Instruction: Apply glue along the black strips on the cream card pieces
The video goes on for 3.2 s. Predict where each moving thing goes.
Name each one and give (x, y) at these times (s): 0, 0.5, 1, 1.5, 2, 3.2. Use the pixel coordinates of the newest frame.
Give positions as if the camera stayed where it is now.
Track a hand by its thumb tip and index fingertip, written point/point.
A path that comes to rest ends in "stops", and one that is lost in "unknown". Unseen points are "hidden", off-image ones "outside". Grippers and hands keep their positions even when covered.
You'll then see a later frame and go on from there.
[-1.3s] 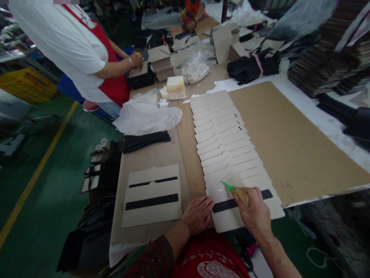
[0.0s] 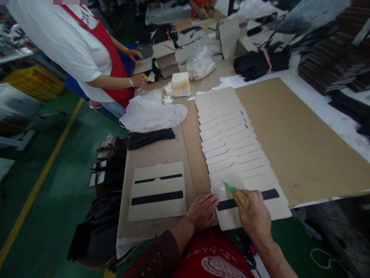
glue bottle with green nozzle: (240, 197) (238, 197) (229, 189) (238, 187) (241, 185) (254, 179)
right hand: (236, 197)/(240, 193) (235, 196)/(239, 192) (227, 189)/(231, 185) (233, 186)/(237, 183) (238, 185)/(241, 181) (252, 177)/(257, 176)

